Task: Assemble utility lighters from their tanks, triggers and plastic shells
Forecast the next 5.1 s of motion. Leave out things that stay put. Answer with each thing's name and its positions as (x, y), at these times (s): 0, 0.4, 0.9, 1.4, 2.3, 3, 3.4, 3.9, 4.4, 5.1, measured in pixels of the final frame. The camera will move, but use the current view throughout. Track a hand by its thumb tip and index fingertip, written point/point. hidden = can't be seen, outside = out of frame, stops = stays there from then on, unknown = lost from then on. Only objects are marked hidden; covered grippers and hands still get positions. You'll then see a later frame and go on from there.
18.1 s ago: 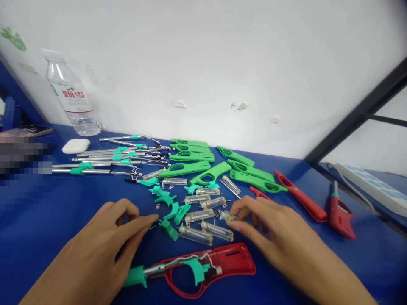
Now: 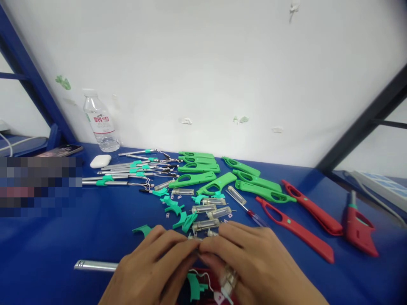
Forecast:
clear lighter fuel tank: (229, 280) (228, 249) (221, 243) (219, 250) (214, 242) (214, 245) (213, 247) (213, 248) (214, 249) (219, 245)
small metal valve lever: hidden hidden (203, 242) (204, 250) (202, 244) (202, 244) (203, 244) (204, 244) (204, 245) (202, 243)
right hand: (205, 249)/(202, 257) (221, 257)/(208, 234) (218, 245)/(213, 241) (214, 251)/(210, 251) (214, 240)/(207, 241) (211, 249)/(205, 247) (209, 253)/(203, 247) (209, 252)/(205, 252) (210, 254)/(208, 254) (216, 250)/(205, 243)

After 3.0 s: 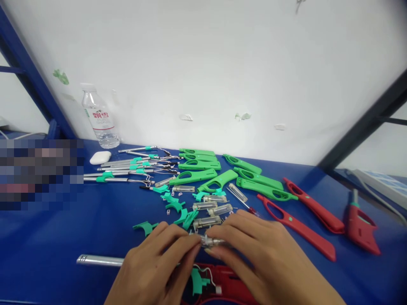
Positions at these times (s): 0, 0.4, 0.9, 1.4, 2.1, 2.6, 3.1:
left hand: (187, 248)/(201, 241) (185, 248)/(203, 240) (183, 251)/(203, 242) (186, 251)/(206, 245) (186, 247)/(202, 241) (186, 246)/(201, 246) (187, 247)/(202, 249)

